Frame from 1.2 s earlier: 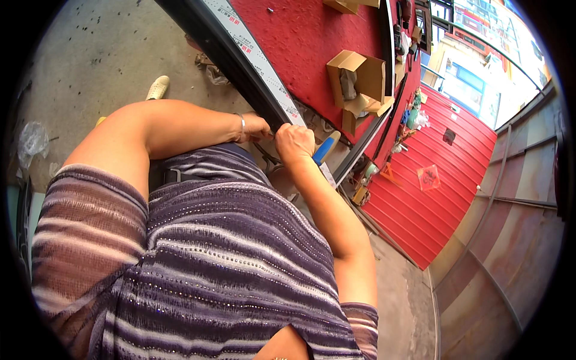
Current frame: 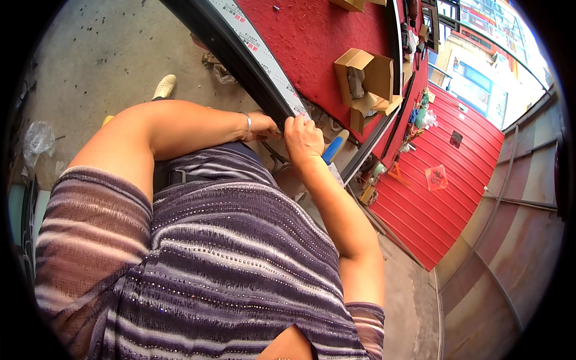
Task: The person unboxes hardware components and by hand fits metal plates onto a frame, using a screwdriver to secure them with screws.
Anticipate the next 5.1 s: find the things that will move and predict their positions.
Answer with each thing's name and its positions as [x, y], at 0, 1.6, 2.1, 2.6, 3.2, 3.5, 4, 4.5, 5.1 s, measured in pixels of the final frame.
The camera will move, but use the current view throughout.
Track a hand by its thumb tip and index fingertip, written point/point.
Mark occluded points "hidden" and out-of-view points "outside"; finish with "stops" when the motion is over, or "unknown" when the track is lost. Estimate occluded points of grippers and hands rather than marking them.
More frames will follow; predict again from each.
T-handle screwdriver with blue and tan grip: [334, 148] [328, 147] [315, 136] [312, 132] [320, 146] [324, 162] [312, 131] [300, 124] [295, 118]
left hand: [275, 131]/[280, 124] [274, 129]/[278, 125] [266, 122]/[269, 124] [332, 143]/[325, 120] [315, 151]/[320, 140] [311, 155]/[326, 153] [310, 159]/[328, 156] [329, 139]/[342, 134] [302, 143]/[314, 131]
right hand: [293, 125]/[295, 125] [286, 129]/[289, 129] [280, 124]/[284, 122] [271, 105]/[275, 98] [246, 116]/[249, 105] [336, 173]/[339, 167] [288, 124]/[298, 118] [274, 117]/[282, 116] [271, 113]/[285, 110]

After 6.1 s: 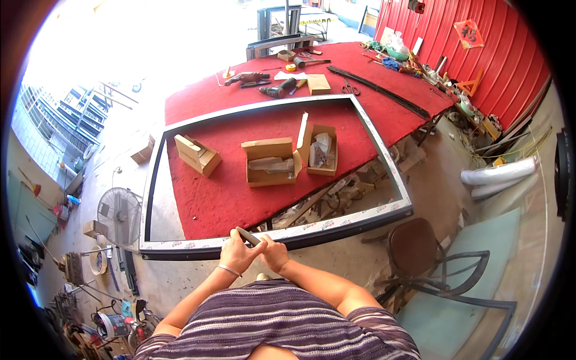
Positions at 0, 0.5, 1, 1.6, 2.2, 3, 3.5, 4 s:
T-handle screwdriver with blue and tan grip: [249, 238] [253, 242] [253, 238] [269, 235] [271, 233] [277, 233] [288, 238] [283, 239]
left hand: [265, 242]/[240, 237] [267, 252]/[245, 240] [247, 248]/[253, 233] [272, 242]/[262, 234] [275, 241]/[264, 233] [282, 243]/[273, 233] [286, 245]/[282, 234] [279, 245]/[280, 233]
right hand: [259, 251]/[260, 241] [261, 253]/[259, 245] [301, 245]/[304, 245] [299, 254]/[301, 255] stops

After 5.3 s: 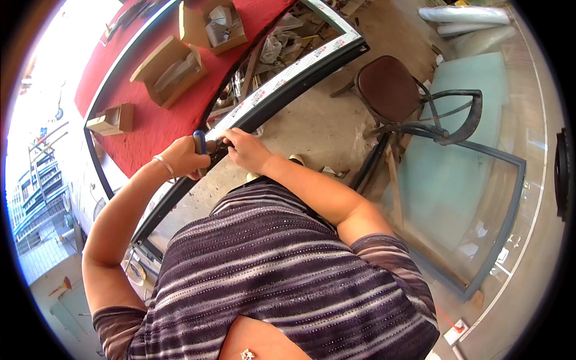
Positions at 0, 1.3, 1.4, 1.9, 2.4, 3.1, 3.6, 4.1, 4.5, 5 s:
T-handle screwdriver with blue and tan grip: [204, 146] [271, 133] [286, 137] [314, 131] [306, 120] [300, 116] [297, 117] [299, 116] [347, 157] [286, 171]
left hand: [206, 156]/[203, 159] [270, 158]/[273, 139] [275, 151]/[281, 130] [260, 105]/[245, 88] unknown
right hand: [228, 148]/[222, 138] [285, 134]/[286, 122] [302, 138]/[305, 127] [333, 132]/[334, 127] [330, 123]/[329, 120] [328, 125]/[321, 117] [325, 117]/[323, 111] [330, 116]/[325, 109] [340, 153]/[338, 147] [265, 180]/[265, 173]

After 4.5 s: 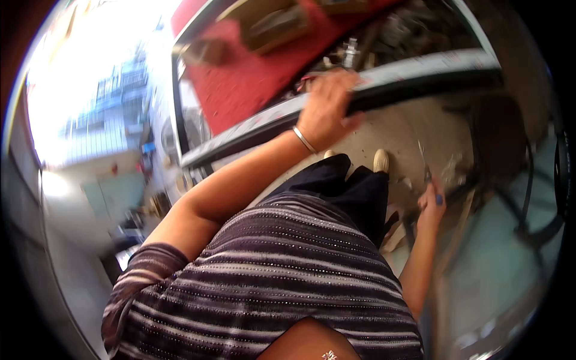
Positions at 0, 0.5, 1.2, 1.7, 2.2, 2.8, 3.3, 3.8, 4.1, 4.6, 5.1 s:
T-handle screwdriver with blue and tan grip: [433, 187] [360, 170] [270, 191] [254, 179] [252, 171] [262, 184] [258, 163] [239, 84] stops
left hand: [356, 115]/[359, 80] [213, 163]/[205, 150] [216, 157]/[209, 144] [214, 151]/[204, 138] [214, 149]/[205, 138] [220, 155]/[211, 142] [222, 157]/[215, 146] [222, 163]/[214, 153] [219, 164]/[212, 152] stops
right hand: [429, 183]/[430, 174] [339, 172]/[343, 164] [243, 195]/[250, 185] [236, 194]/[242, 186] [234, 190]/[239, 183] [243, 195]/[246, 188] [219, 183]/[219, 168] [225, 108]/[225, 95] [374, 123]/[374, 121] [347, 103]/[337, 112] [359, 115]/[355, 112]

